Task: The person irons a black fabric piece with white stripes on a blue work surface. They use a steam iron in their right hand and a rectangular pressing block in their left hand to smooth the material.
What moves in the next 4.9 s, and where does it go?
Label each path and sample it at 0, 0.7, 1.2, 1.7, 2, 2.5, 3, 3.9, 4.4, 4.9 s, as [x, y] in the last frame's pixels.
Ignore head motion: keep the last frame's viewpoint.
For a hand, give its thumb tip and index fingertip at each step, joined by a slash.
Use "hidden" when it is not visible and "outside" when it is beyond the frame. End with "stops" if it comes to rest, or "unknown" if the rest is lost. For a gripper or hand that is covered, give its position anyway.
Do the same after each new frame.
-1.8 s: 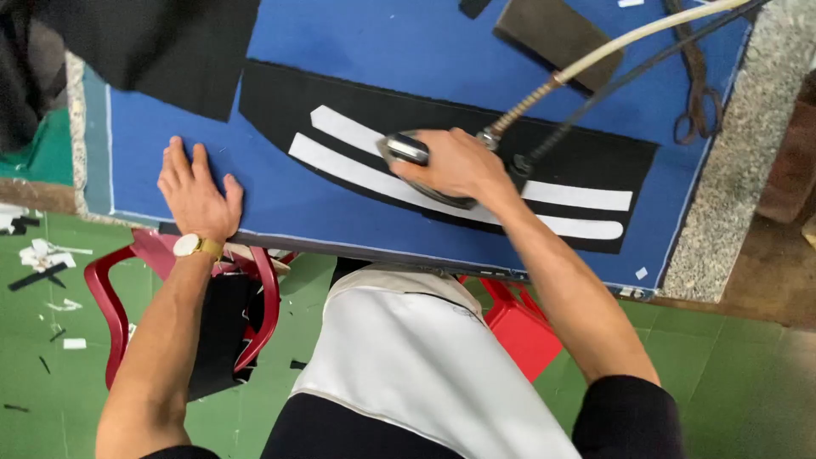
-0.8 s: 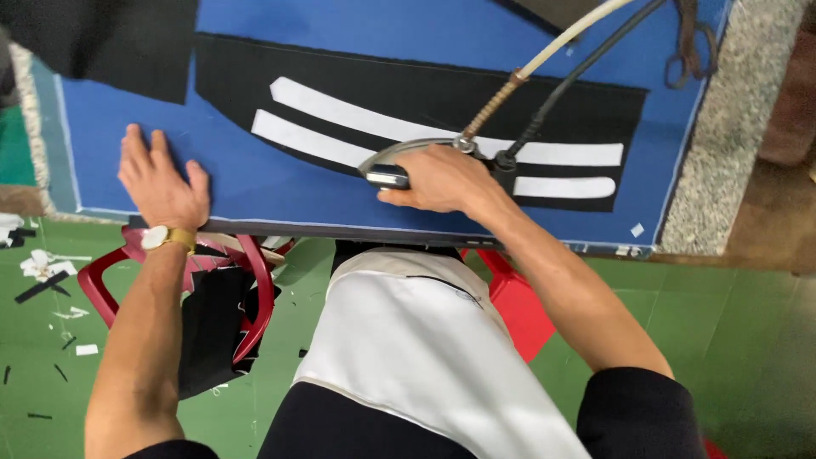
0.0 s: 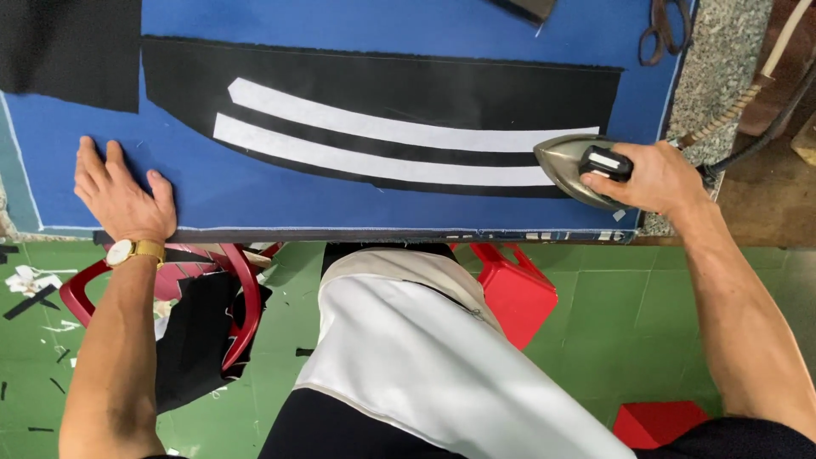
steam iron with black handle: [603, 171] [517, 175] [298, 140] [243, 123] [330, 150] [553, 163] [613, 154] [599, 157] [609, 158] [610, 154]
dark rectangular pressing block: [528, 5] [528, 5] [528, 5] [528, 5] [528, 5] [528, 5] [528, 5] [470, 6] [405, 150] [197, 96]
left hand: [154, 170]/[115, 144] [156, 171]/[116, 142] [161, 174]/[118, 145] [159, 172]/[119, 145] [158, 173]/[119, 142] [145, 168]/[110, 140] [209, 139]/[190, 111] [461, 54]/outside [416, 178]/[416, 136] [234, 113]/[190, 71]
right hand: [587, 179]/[615, 177] [476, 199]/[508, 171] [243, 172]/[284, 151] [160, 120]/[205, 112] [263, 153]/[301, 150] [557, 119]/[569, 144] [626, 100]/[636, 142] [610, 104]/[616, 142] [624, 104]/[634, 142] [627, 98]/[631, 136]

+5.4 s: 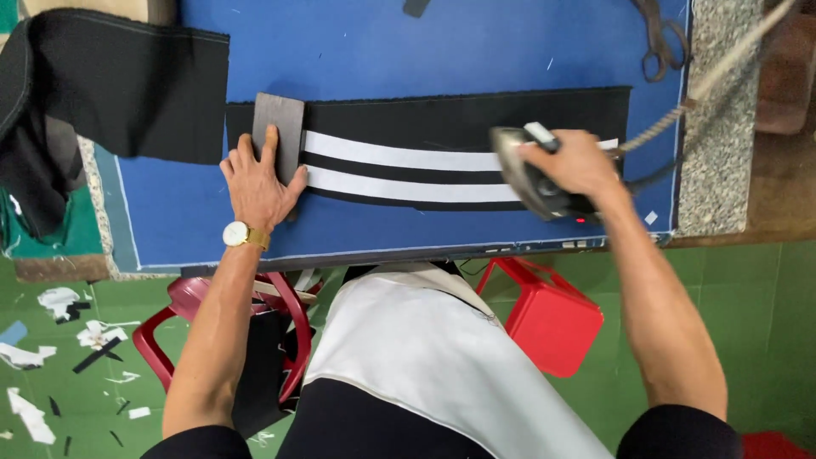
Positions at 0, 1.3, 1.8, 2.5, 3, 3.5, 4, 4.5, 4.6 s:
steam iron with black handle: [546, 173] [623, 167] [637, 167] [441, 167] [486, 174] [627, 164] [628, 164] [459, 174] [435, 171]
right hand: [520, 152]/[542, 166] [631, 125]/[643, 156] [644, 121]/[656, 152] [382, 162]/[394, 162] [444, 157]/[461, 170] [631, 124]/[640, 147] [626, 127]/[641, 153] [408, 164]/[435, 170] [375, 170]/[406, 173]

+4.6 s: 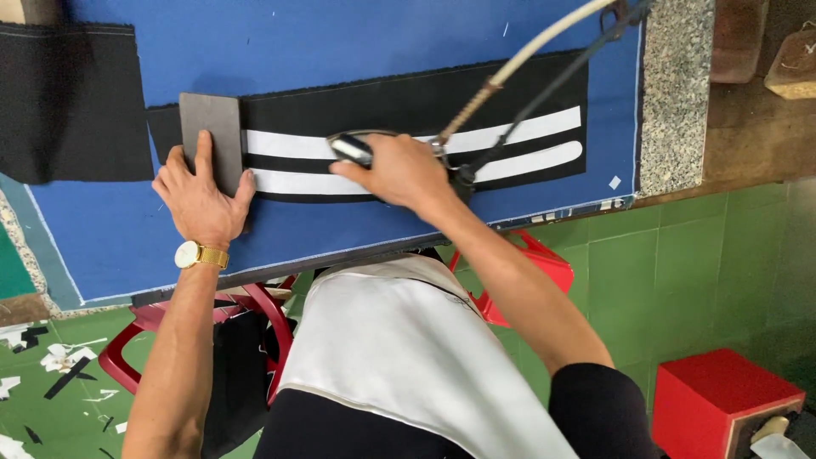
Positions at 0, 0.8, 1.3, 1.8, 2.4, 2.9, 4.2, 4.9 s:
steam iron with black handle: [399, 164] [563, 138] [604, 125] [531, 149] [395, 175] [555, 136] [391, 170] [550, 138]
right hand: [333, 173]/[367, 168] [563, 96]/[577, 122] [615, 69]/[625, 101] [511, 129]/[526, 140] [339, 171]/[361, 167] [555, 93]/[566, 119] [337, 167]/[348, 153] [548, 100]/[560, 120]

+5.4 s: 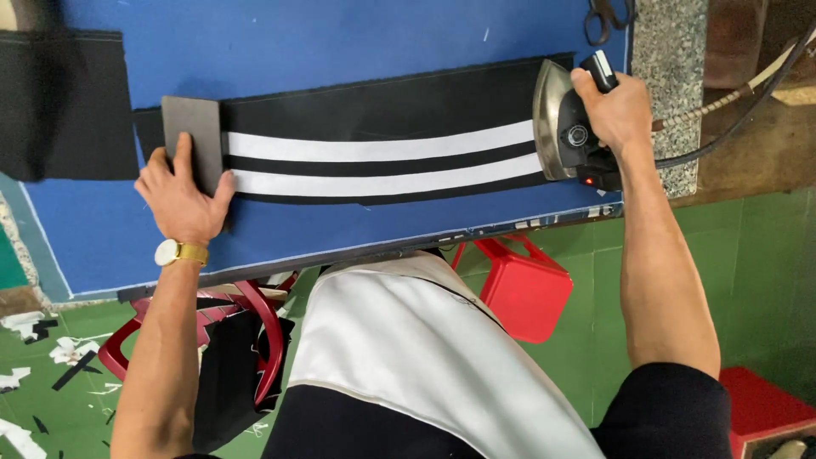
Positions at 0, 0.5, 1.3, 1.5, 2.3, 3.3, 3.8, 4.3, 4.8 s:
steam iron with black handle: [574, 125] [460, 162] [419, 165] [489, 148] [571, 132] [416, 180] [246, 172] [231, 172] [382, 176]
dark rectangular pressing block: [194, 154] [195, 153] [196, 152] [194, 150] [195, 156] [198, 156] [103, 183] [108, 194] [108, 194]
left hand: [230, 173]/[186, 137] [232, 174]/[186, 136] [232, 172]/[187, 136] [233, 170]/[186, 134] [231, 174]/[188, 138] [237, 184]/[187, 140] [146, 201]/[91, 172] [95, 243]/[65, 240] [258, 197]/[226, 179]
right hand: [577, 74]/[592, 105] [421, 153]/[450, 159] [377, 142]/[403, 147] [470, 112]/[492, 130] [570, 79]/[585, 110] [371, 172]/[399, 174] [174, 169]/[210, 175] [150, 174]/[196, 171] [327, 181]/[356, 180]

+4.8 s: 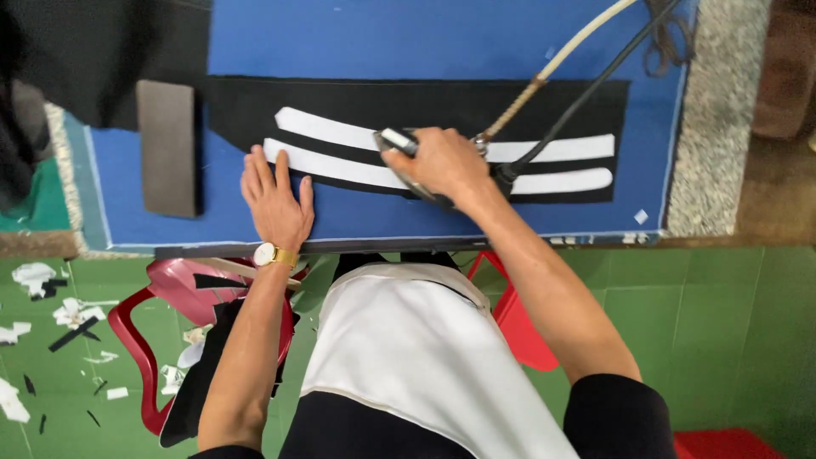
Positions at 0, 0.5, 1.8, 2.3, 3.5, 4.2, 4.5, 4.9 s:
steam iron with black handle: [439, 167] [613, 152] [483, 167] [427, 162] [622, 162] [423, 142] [420, 134] [575, 132]
right hand: [386, 164]/[410, 168] [604, 106]/[628, 136] [429, 157]/[451, 167] [369, 158]/[390, 139] [628, 121]/[636, 146] [365, 126]/[391, 132] [361, 106]/[394, 120] [573, 74]/[578, 105]

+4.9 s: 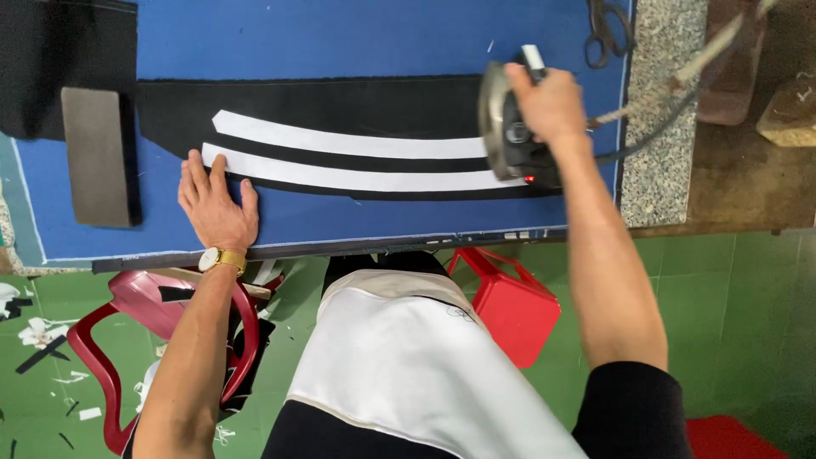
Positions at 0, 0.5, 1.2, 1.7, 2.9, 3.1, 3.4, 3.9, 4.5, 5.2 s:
steam iron with black handle: [518, 125] [575, 160] [392, 168] [403, 169] [514, 172] [440, 169] [339, 151] [423, 168] [580, 150] [517, 154]
right hand: [510, 66]/[519, 98] [569, 111]/[590, 144] [328, 168]/[357, 172] [345, 162]/[367, 169] [486, 154]/[510, 164] [387, 159]/[411, 165] [270, 140]/[306, 148] [363, 153]/[390, 158] [581, 95]/[598, 131] [502, 110]/[509, 132]

